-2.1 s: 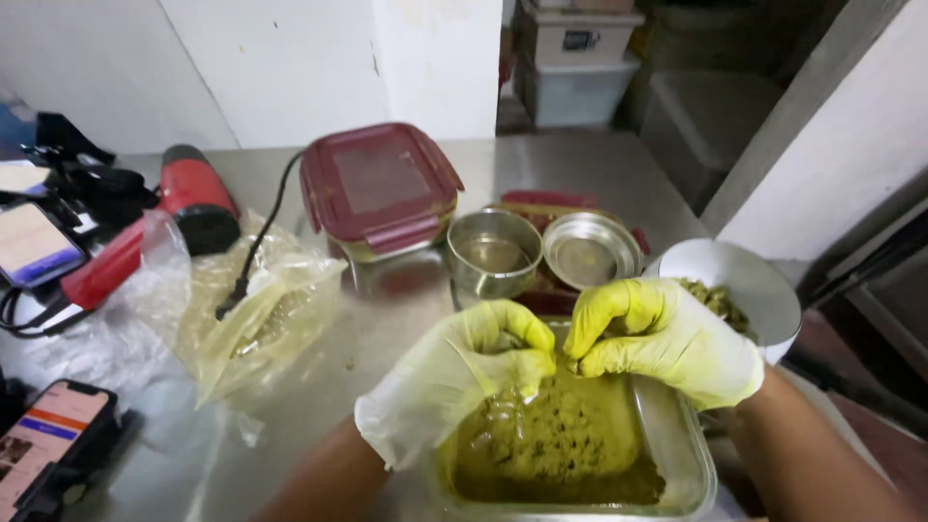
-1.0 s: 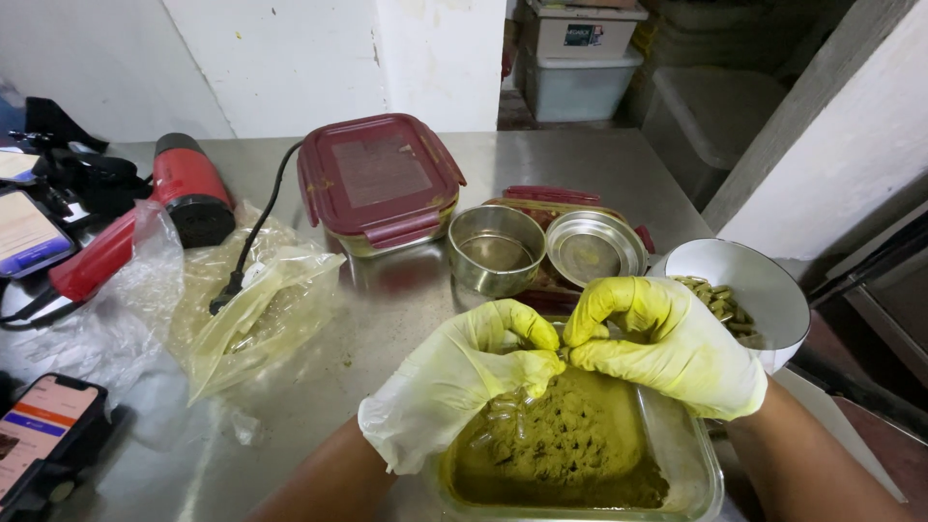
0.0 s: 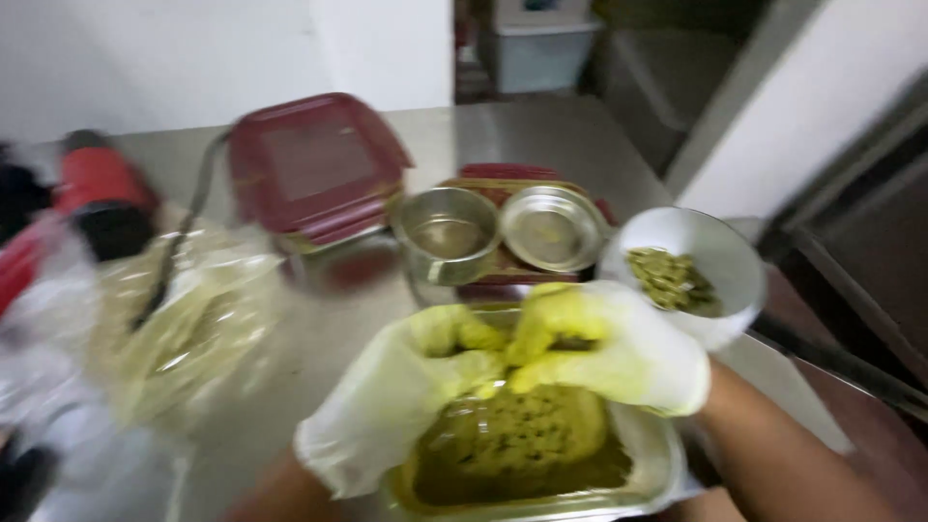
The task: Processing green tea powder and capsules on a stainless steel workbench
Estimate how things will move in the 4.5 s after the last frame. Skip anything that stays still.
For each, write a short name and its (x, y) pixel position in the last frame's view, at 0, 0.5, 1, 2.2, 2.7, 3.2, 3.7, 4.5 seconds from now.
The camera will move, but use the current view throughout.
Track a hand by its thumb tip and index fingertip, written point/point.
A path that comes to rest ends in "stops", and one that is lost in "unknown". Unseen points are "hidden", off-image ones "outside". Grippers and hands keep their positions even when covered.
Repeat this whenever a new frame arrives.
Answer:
green powder capsule: (506, 371) (607, 317) (682, 277) hidden hidden hidden hidden hidden
left hand: (500, 362)/(499, 351) (496, 397)/(491, 386) (478, 359)/(476, 356) (491, 372)/(498, 370) (490, 389)/(497, 392) (482, 375)/(485, 379) (481, 376)/(480, 373) (489, 361)/(494, 342)
right hand: (514, 386)/(520, 364) (549, 416)/(548, 414) (690, 263)/(671, 252) (501, 380)/(514, 385) (512, 383)/(502, 381) (592, 382)/(581, 394) (511, 422)/(494, 420) (450, 456)/(456, 449)

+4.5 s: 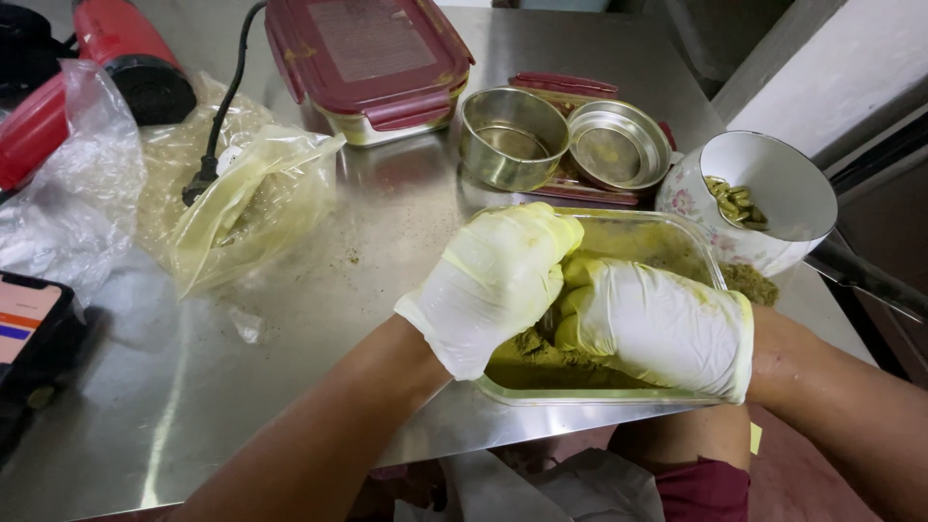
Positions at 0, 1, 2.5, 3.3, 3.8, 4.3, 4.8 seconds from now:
left hand: (561, 261)/(569, 241) (559, 241)/(568, 241) (546, 247)/(559, 253) (558, 249)/(569, 245) (608, 268)/(613, 258) (641, 283)/(648, 269) (638, 290)/(646, 273)
right hand: (534, 338)/(535, 335) (587, 301)/(554, 292) (607, 302)/(594, 301) (607, 328)/(581, 314) (667, 290)/(659, 276) (680, 283)/(670, 270) (672, 289)/(670, 272)

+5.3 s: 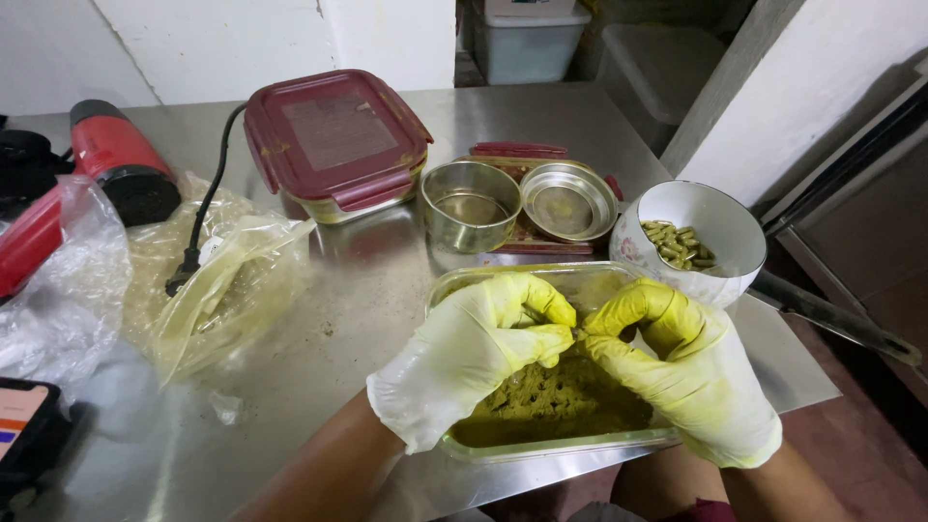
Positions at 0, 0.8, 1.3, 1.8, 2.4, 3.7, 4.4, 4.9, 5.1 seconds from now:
green powder capsule: (579, 335) (574, 337) (574, 348) (574, 360) hidden hidden hidden hidden hidden
left hand: (566, 339)/(572, 325) (565, 344)/(572, 332) (565, 344)/(574, 342) (563, 366)/(570, 360) (575, 338)/(581, 343) (553, 330)/(561, 316) (507, 300)/(513, 286) (507, 304)/(499, 300) (514, 310)/(509, 293)
right hand: (590, 344)/(597, 340) (589, 348)/(593, 339) (587, 355)/(594, 339) (576, 366)/(587, 359) (551, 373)/(576, 374) (697, 246)/(695, 244) (544, 336)/(537, 318) (535, 335)/(531, 326) (543, 324)/(537, 322)

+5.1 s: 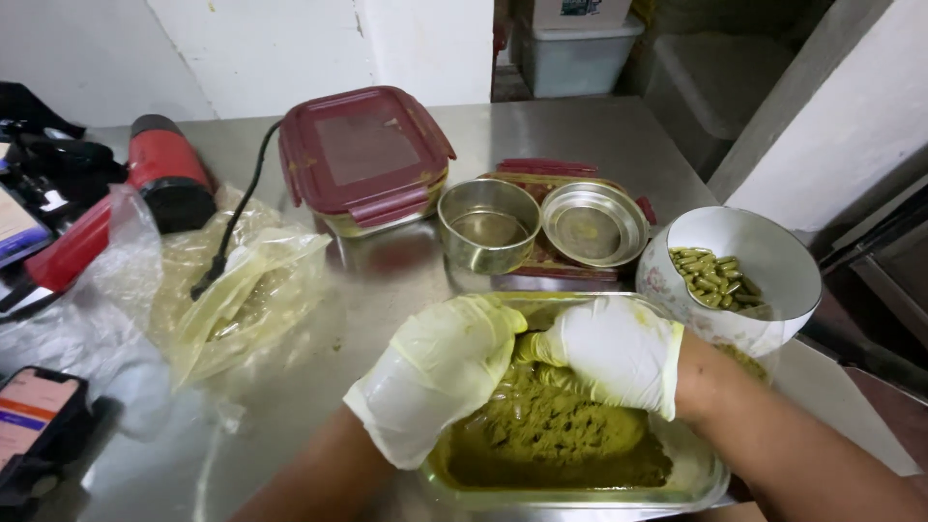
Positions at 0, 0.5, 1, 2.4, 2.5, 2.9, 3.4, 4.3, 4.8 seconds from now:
left hand: (520, 343)/(519, 323) (513, 348)/(520, 338) (543, 341)/(539, 339) (537, 404)/(544, 391) (541, 399)/(552, 385) (546, 417)/(568, 398) (488, 498)/(532, 461) (569, 415)/(569, 400) (586, 446)/(596, 438)
right hand: (555, 359)/(549, 354) (542, 387)/(529, 370) (545, 346)/(565, 340) (603, 379)/(598, 385) (607, 381)/(604, 388) (609, 370)/(612, 390) (608, 380)/(598, 389) (609, 394)/(605, 387) (607, 386)/(602, 388)

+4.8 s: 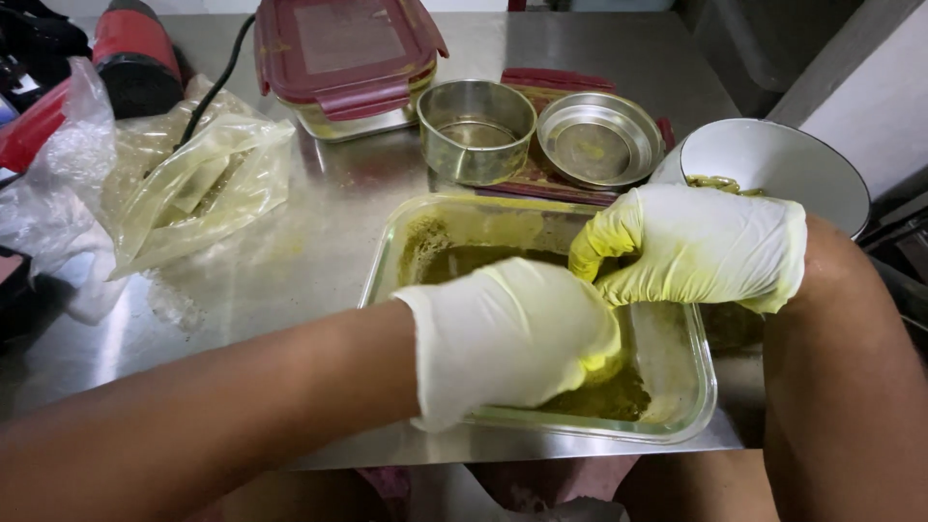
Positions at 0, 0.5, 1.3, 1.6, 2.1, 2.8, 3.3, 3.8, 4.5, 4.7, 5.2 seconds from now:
green powder capsule: (579, 309) (577, 310) (576, 316) (575, 316) (571, 301) (569, 291) (554, 261) (533, 236) (521, 232) stops
left hand: (556, 371)/(570, 366) (529, 349)/(538, 326) (503, 359)/(515, 343) (464, 373)/(525, 330) (514, 298)/(528, 293) (468, 350)/(505, 328) (531, 263)/(548, 248) (507, 247)/(514, 222) (501, 244)/(503, 219) stops
right hand: (587, 304)/(581, 308) (579, 312)/(574, 309) (576, 311)/(576, 316) (579, 318)/(572, 316) (569, 305)/(564, 304) (580, 295)/(572, 294) (567, 274)/(556, 262) (561, 237)/(548, 216) (542, 243)/(537, 220) stops

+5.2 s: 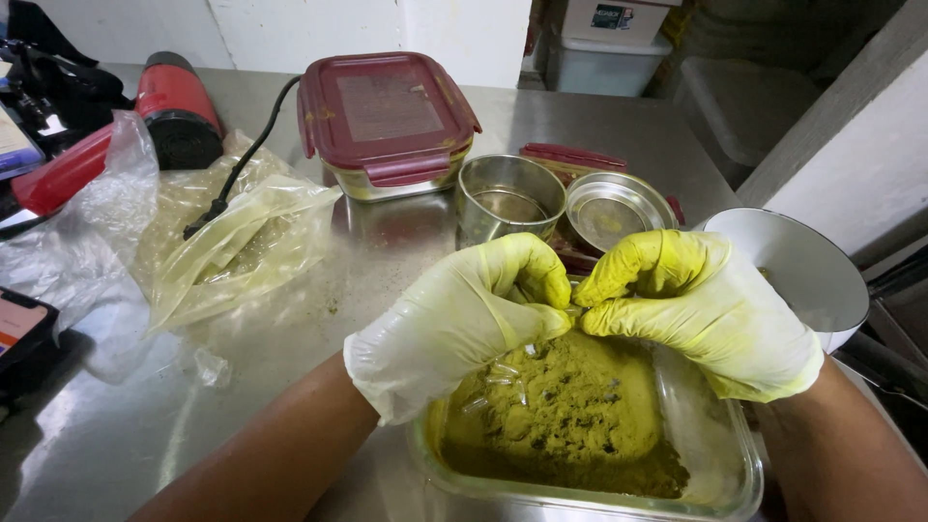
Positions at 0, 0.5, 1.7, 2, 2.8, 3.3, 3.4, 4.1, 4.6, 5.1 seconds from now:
left hand: (561, 329)/(563, 305) (556, 329)/(560, 306) (553, 331)/(555, 312) (554, 332)/(551, 314) (551, 329)/(548, 316) (555, 323)/(551, 307) (555, 322)/(551, 309) (560, 299)/(563, 292) (560, 291)/(559, 307) (566, 298)/(573, 310)
right hand: (587, 322)/(590, 302) (586, 328)/(586, 306) (590, 318)/(582, 301) (588, 315)/(577, 302) (585, 307)/(569, 293) (586, 309)/(573, 298) (586, 305)/(573, 292) (575, 315)/(573, 298) (568, 331)/(577, 314) (569, 324)/(588, 320)

